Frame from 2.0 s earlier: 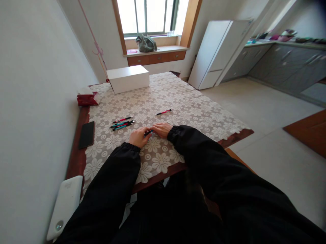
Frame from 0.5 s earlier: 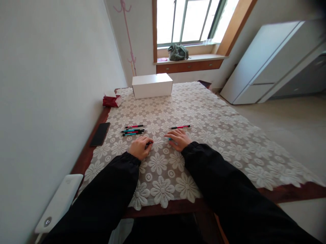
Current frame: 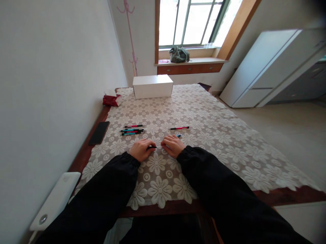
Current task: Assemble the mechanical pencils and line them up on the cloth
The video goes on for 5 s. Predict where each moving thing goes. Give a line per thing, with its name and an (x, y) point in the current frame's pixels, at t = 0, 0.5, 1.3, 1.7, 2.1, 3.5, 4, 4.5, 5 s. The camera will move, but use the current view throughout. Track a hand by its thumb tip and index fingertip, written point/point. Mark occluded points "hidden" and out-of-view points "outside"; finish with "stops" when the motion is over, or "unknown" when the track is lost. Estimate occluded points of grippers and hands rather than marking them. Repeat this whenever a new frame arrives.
blue mechanical pencil (barrel): (178, 136) (178, 136) (172, 138) (171, 139) (172, 139) (175, 139) (174, 141) (175, 137) (175, 135)
thin white pencil inner tube: (158, 147) (159, 147) (167, 148) stops
right hand: (163, 146)/(163, 147) (164, 146)/(164, 147) (175, 139)/(170, 140) (173, 139)/(170, 139) (174, 138)/(170, 139) (171, 138)/(171, 140) (170, 140)/(170, 142) (176, 137)/(173, 139) (178, 136)/(174, 136)

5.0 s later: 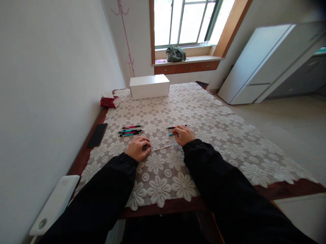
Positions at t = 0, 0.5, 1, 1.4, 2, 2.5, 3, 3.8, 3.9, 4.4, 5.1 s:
right hand: (175, 135)/(171, 136) (171, 138)/(170, 138) (172, 138)/(168, 137) (169, 141)/(168, 142) (169, 140)/(168, 141) (170, 138)/(169, 138) (168, 141)/(168, 142) (169, 141)/(167, 142) (166, 145)/(166, 145) stops

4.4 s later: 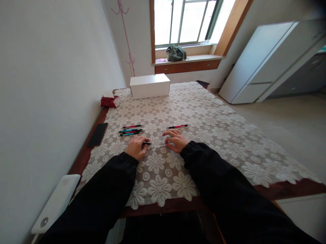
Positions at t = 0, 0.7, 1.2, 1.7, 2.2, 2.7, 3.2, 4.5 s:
blue mechanical pencil (barrel): hidden hidden (179, 134) (176, 136) (173, 137) (164, 143) (161, 146) (170, 140)
left hand: (146, 146)/(150, 143) (151, 149)/(151, 149) (151, 149)/(151, 149) (152, 149)/(152, 148) (152, 148)/(152, 148) (156, 150)/(155, 146) (156, 148)/(155, 148) (149, 141)/(150, 145)
right hand: (166, 145)/(166, 145) (166, 145)/(166, 146) (163, 146)/(164, 147) (168, 139)/(165, 139) (173, 139)/(170, 139) (162, 145)/(161, 145) (160, 149)/(155, 146) (166, 135)/(167, 131)

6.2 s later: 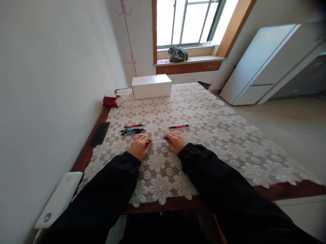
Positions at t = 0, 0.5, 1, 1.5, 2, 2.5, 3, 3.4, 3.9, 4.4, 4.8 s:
blue mechanical pencil (barrel): (168, 140) (162, 144) (162, 145) (164, 143) (166, 141) (166, 141) (161, 143) (160, 144) stops
right hand: (168, 140)/(164, 140) (161, 147)/(157, 145) (160, 147)/(158, 146) (162, 144)/(159, 144) (165, 143)/(162, 142) (164, 143)/(162, 143) (162, 146)/(159, 144) (161, 147)/(159, 145) (159, 147)/(159, 145) (160, 146)/(161, 146) (161, 147)/(162, 147)

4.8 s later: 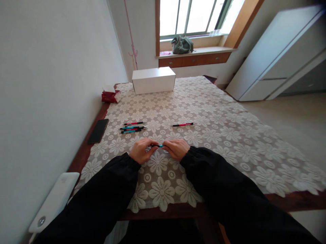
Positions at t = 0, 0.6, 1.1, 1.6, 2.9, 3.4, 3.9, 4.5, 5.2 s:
blue mechanical pencil (barrel): (160, 146) (160, 145) (160, 145) (160, 147) (160, 145) (161, 145) (161, 146) (161, 146) (180, 129)
black pencil grip section: (154, 146) (153, 146) (154, 146) (153, 146) (153, 144) (153, 143) (153, 144) (153, 145) (174, 129)
left hand: (157, 148)/(158, 145) (157, 148)/(156, 148) (156, 145)/(154, 151) (157, 148)/(155, 148) (155, 144)/(155, 144) (155, 146)/(155, 144) (155, 145)/(155, 145) (156, 146)/(156, 147) (141, 138)/(138, 131)
right hand: (162, 147)/(164, 148) (162, 147)/(163, 146) (162, 147)/(163, 146) (162, 148)/(163, 147) (162, 147)/(162, 146) (163, 148)/(162, 146) (162, 149)/(162, 147) (162, 147)/(161, 146) (182, 128)/(180, 127)

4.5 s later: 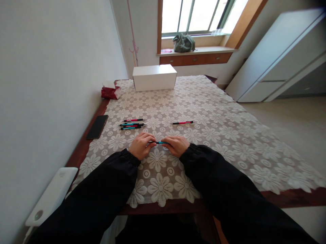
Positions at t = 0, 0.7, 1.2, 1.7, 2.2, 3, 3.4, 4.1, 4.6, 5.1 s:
blue mechanical pencil (barrel): (161, 143) (181, 127) (182, 126) stops
black pencil grip section: (153, 142) (174, 127) (176, 126) stops
blue mechanical pencil with black grip: (130, 128) (130, 128) (131, 130) (134, 135) (156, 139) (159, 144) stops
left hand: (156, 144)/(156, 144) (141, 136)/(138, 128) (136, 135)/(137, 130) (139, 136)/(141, 131) (155, 139)/(150, 135) (156, 145)/(154, 146) (155, 144)/(153, 148) (156, 145)/(155, 144) (155, 144)/(153, 149) (154, 143)/(151, 152)
right hand: (162, 145)/(161, 144) (182, 127)/(180, 126) (184, 126)/(182, 122) (182, 125)/(180, 121) (161, 146)/(159, 140) (163, 144)/(164, 146) (162, 145)/(164, 147) (164, 144)/(167, 146) (162, 145)/(166, 148) (162, 146)/(163, 146)

